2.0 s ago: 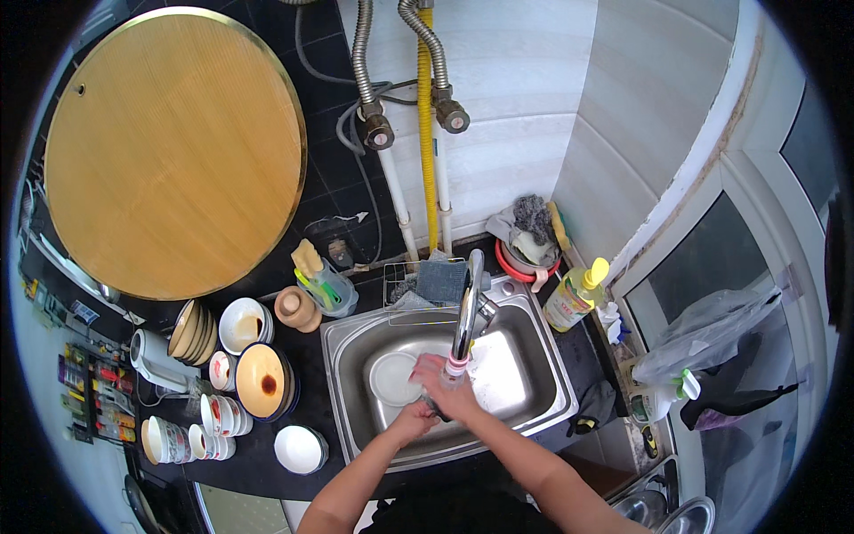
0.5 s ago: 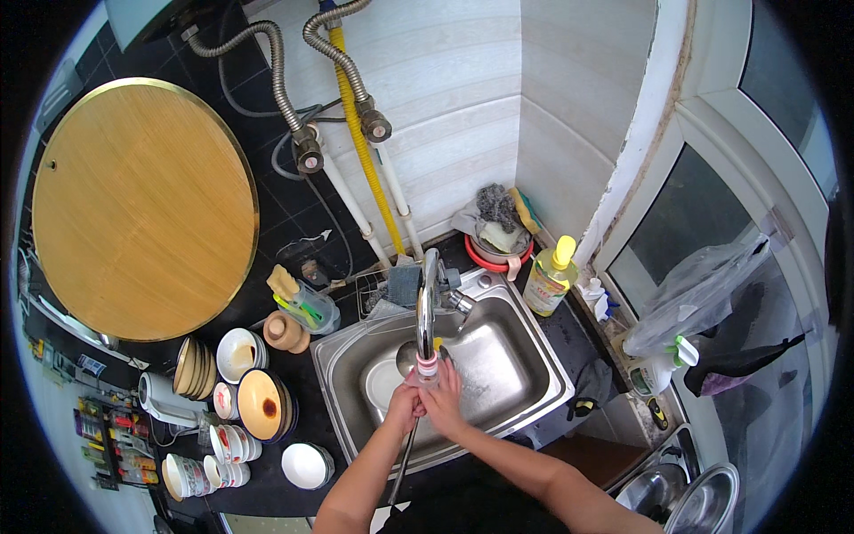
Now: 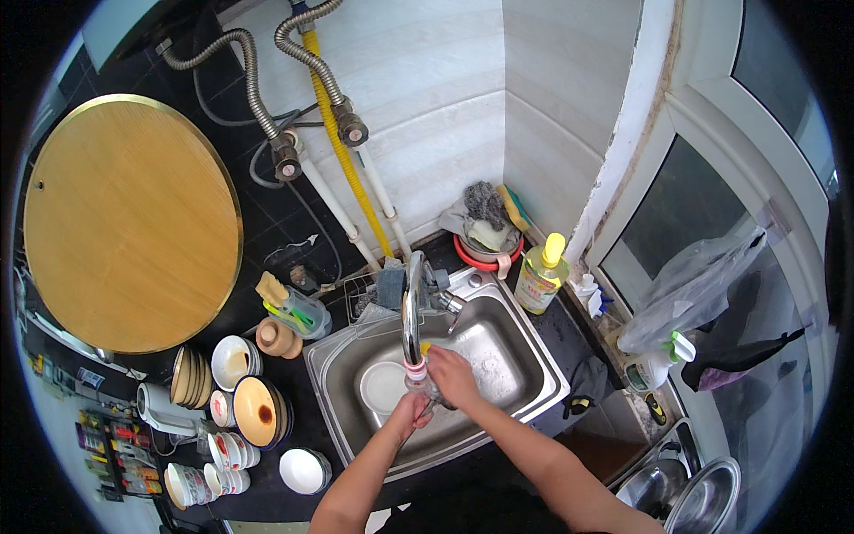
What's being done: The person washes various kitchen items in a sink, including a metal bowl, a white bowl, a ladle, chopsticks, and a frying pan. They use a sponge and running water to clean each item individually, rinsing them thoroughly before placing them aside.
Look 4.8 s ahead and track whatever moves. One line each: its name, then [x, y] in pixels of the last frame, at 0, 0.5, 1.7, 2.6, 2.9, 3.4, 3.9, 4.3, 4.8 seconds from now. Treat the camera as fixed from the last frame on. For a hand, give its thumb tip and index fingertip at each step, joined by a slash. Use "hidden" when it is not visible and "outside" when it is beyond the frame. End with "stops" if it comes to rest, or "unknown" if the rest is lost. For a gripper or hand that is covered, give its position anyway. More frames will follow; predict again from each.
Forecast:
long-handled metal ladle: [428, 392] [435, 382] [416, 412] [402, 403] [409, 402] [447, 380] [435, 388] [426, 398] [421, 410]
left hand: [420, 385]/[432, 396] [432, 405]/[430, 406] [412, 400]/[425, 402] [405, 395]/[409, 386] [415, 393]/[420, 385] [447, 370]/[450, 366] [436, 380]/[437, 376] [419, 390]/[424, 385] [413, 407]/[419, 398]
right hand: [433, 372]/[428, 360] [444, 356]/[438, 350] [451, 390]/[442, 374] [453, 394]/[439, 383] [438, 392]/[425, 380] [490, 379]/[482, 376] [443, 334]/[424, 320] [423, 334]/[416, 318] [449, 381]/[460, 387]

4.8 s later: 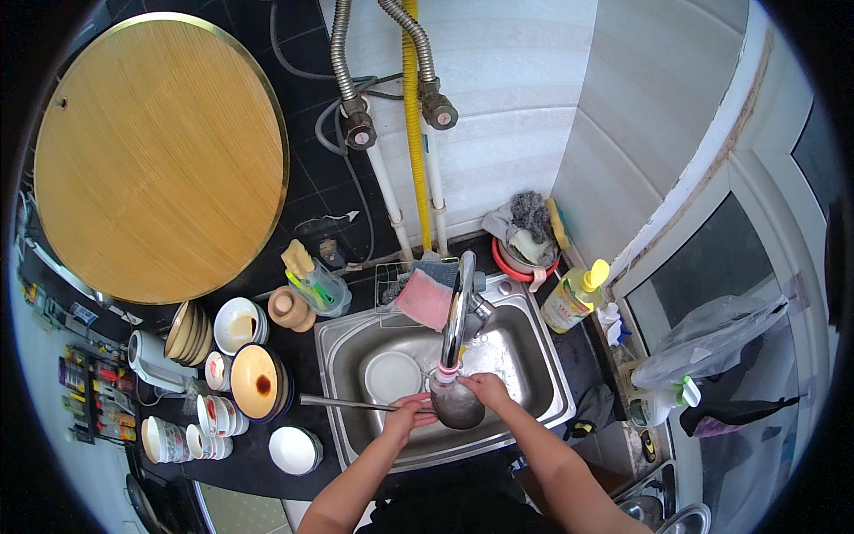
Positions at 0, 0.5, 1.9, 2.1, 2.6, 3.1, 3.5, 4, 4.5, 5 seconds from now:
long-handled metal ladle: [427, 407] [429, 408] [410, 401] [407, 404] [394, 409] [397, 410] [402, 405] [410, 409] [414, 411] [426, 411]
left hand: [421, 403]/[429, 395] [424, 405]/[427, 392] [402, 398]/[407, 384] [400, 401]/[404, 387] [386, 407]/[387, 391] [388, 409]/[388, 393] [393, 404]/[395, 388] [405, 408]/[407, 392] [411, 412]/[414, 395] [420, 409]/[417, 391]
right hand: [460, 383]/[469, 390] [446, 393]/[456, 377] [451, 382]/[451, 384] [450, 382]/[448, 384] [437, 387]/[434, 379] [438, 386]/[435, 377] [444, 386]/[440, 386] [451, 381]/[447, 382] [454, 383]/[459, 383] [434, 389]/[449, 379]

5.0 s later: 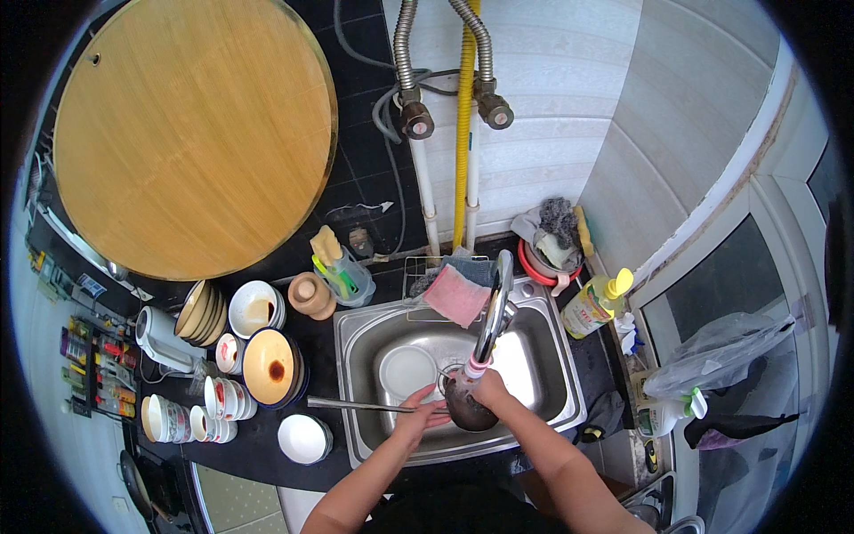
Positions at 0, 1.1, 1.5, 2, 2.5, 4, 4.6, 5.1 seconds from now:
long-handled metal ladle: [440, 407] [449, 384] [497, 385] [563, 384] [576, 380] [444, 395] stops
left hand: [436, 405]/[434, 387] [442, 377]/[442, 370] [495, 386]/[495, 383] [460, 375]/[470, 372] [450, 372]/[467, 376] [449, 391]/[448, 383] [452, 385]/[458, 389] [447, 384]/[453, 394]
right hand: [450, 386]/[465, 377] [486, 398]/[485, 380] [531, 411]/[535, 390] [597, 410]/[602, 389] [615, 403]/[615, 386] [478, 376]/[477, 374] [468, 385]/[475, 376] [462, 386]/[469, 379]

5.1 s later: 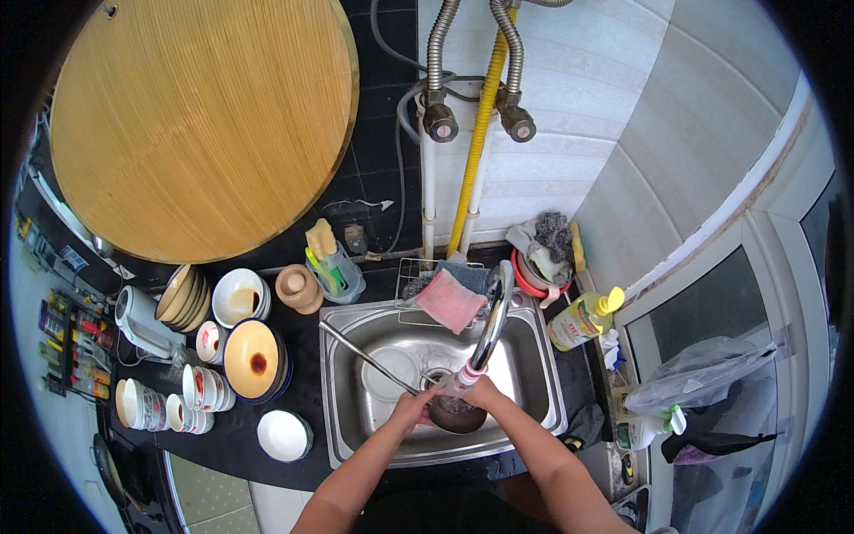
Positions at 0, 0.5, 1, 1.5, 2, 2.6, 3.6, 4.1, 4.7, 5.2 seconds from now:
long-handled metal ladle: [428, 399] [416, 389] [421, 387] [451, 393] [417, 403] [414, 399] [418, 414] [411, 395] [485, 394] [476, 405]
left hand: [432, 388]/[437, 398] [418, 379]/[419, 372] [428, 386]/[422, 378] [450, 387]/[452, 379] [418, 395]/[421, 393] [416, 389]/[409, 374] [429, 395]/[442, 396] [400, 379]/[413, 378] [464, 384]/[471, 382] [373, 395]/[383, 401]
right hand: [445, 390]/[452, 384] [450, 398]/[447, 397] [464, 397]/[460, 389] [493, 415]/[494, 418] [464, 418]/[462, 422] [459, 393]/[455, 388] [435, 381]/[446, 375] [452, 378]/[445, 379] [519, 408]/[520, 403] [529, 401]/[528, 400]

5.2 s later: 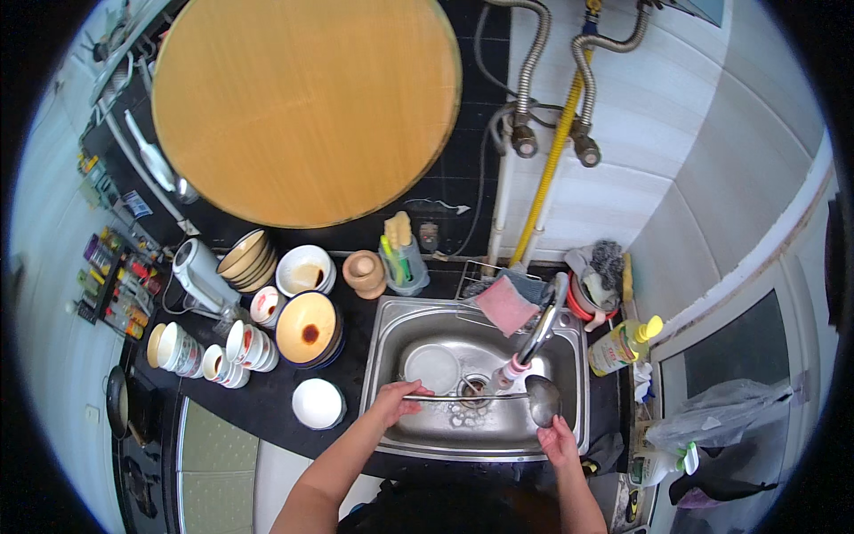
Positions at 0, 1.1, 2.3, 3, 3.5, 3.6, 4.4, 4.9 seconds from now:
long-handled metal ladle: [515, 398] [377, 398] [317, 405] [321, 407] [306, 407] stops
white bowl: [431, 370] [431, 370] [431, 370] [431, 370] [431, 370] [431, 370] [433, 381] [461, 398]
left hand: [416, 381]/[424, 389] [293, 432]/[294, 421] [236, 411]/[239, 399] [257, 416]/[260, 391] [300, 395]/[306, 367] [336, 386]/[348, 360] [405, 416]/[413, 405] [451, 408]/[440, 405]
right hand: [558, 416]/[557, 416] [471, 389]/[467, 382] [427, 394]/[427, 388] [438, 399]/[438, 394] [473, 397]/[471, 394] [482, 392]/[480, 390] [445, 399]/[452, 398] [470, 422]/[469, 421]

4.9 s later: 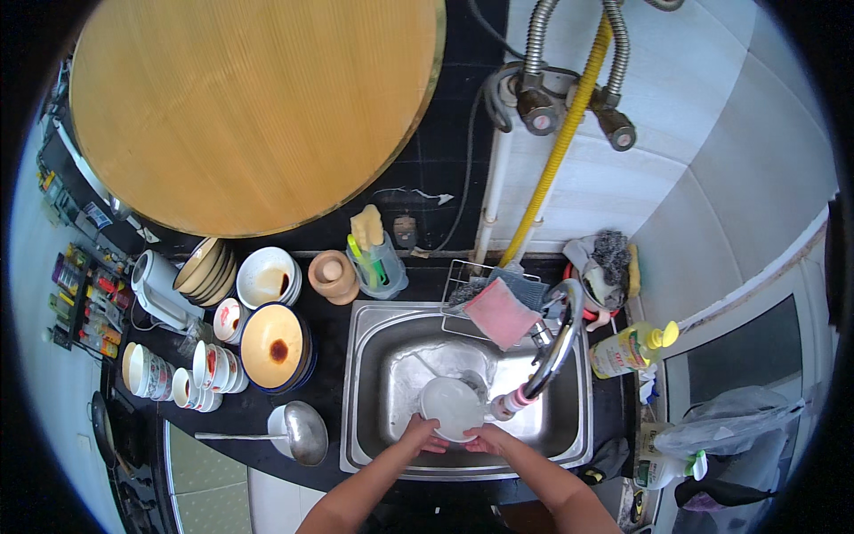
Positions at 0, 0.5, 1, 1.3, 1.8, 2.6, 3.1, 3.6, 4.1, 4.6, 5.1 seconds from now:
white bowl: [451, 407] [470, 396] [469, 393] [471, 395] [479, 405] [468, 408] [485, 405] [479, 422] [477, 394] [467, 389] [484, 412]
left hand: [442, 423]/[429, 417] [454, 423]/[439, 398] [458, 411]/[437, 386] [475, 442]/[474, 414] [470, 433]/[473, 427] [441, 401]/[447, 396] [484, 412]/[469, 387] [494, 403]/[486, 376] [480, 424]/[463, 392] [477, 410]/[475, 398] [486, 443]/[488, 432]
right hand: [463, 432]/[462, 430] [469, 410]/[477, 405] [493, 409]/[496, 401] [502, 408]/[504, 403] [487, 400]/[492, 386] [499, 406]/[495, 401] [514, 401]/[507, 396] [488, 416]/[484, 408] [509, 401]/[502, 393] [501, 408]/[500, 402] [480, 388]/[479, 380]

